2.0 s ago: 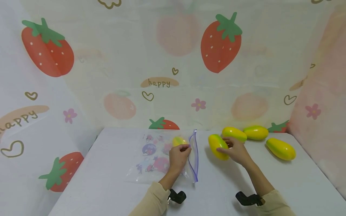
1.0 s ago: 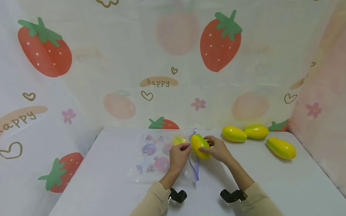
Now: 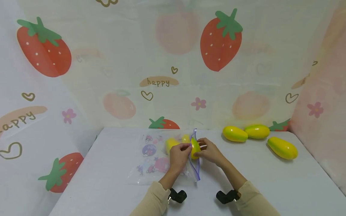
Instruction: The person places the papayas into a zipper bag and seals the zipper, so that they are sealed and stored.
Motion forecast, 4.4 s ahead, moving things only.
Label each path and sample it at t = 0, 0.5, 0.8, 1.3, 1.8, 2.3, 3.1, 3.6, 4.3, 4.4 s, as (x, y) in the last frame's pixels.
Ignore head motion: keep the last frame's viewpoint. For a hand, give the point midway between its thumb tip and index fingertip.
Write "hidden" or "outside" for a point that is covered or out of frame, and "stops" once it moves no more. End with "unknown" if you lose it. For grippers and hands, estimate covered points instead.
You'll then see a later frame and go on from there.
yellow-green papaya: (175, 148) (172, 148) (168, 148) stops
yellow-green papaya: (192, 146) (188, 144) (185, 142) stops
right hand: (192, 144) (191, 145) (190, 145) (190, 144) (194, 143) (198, 139) (210, 133) (215, 128) (222, 126) (223, 126)

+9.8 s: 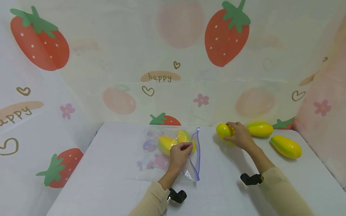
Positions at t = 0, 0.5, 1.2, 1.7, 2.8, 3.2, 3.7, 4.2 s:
yellow-green papaya: (168, 145) (168, 145) (168, 145) (168, 145) (163, 148) (161, 148) (160, 149) (155, 151)
yellow-green papaya: (185, 140) (185, 140) (185, 140) (185, 140) (179, 139) (177, 138) (174, 138) (170, 138)
yellow-green papaya: (227, 134) (221, 138) (212, 143) (204, 146) (197, 146) (196, 146) (191, 144) (187, 144)
right hand: (219, 130) (215, 132) (207, 135) (201, 137) (197, 139) (195, 139) stops

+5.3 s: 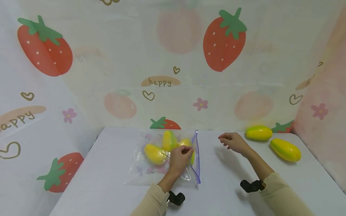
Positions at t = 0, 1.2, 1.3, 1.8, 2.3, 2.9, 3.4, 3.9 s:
right hand: (214, 137) (243, 129) (245, 129) (259, 131) (271, 136) (274, 141) (274, 143) (274, 145)

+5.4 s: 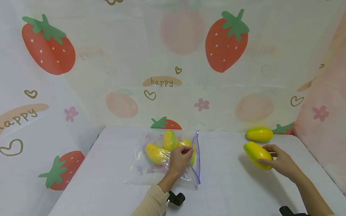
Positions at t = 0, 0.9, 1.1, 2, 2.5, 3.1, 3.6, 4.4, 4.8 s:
yellow-green papaya: (258, 156) (236, 157) (230, 158) (207, 167) (198, 167) (196, 167) (190, 166) (179, 167) (178, 167)
right hand: (251, 150) (230, 152) (226, 153) (203, 160) (197, 160) (200, 160) (196, 161) (191, 164) (197, 158)

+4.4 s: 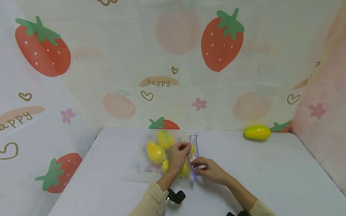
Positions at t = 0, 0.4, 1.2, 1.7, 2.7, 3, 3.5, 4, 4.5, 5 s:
right hand: (189, 164) (195, 158) (208, 145) (217, 140) (238, 129) (243, 128) (246, 128) (245, 129) (248, 130) (248, 131)

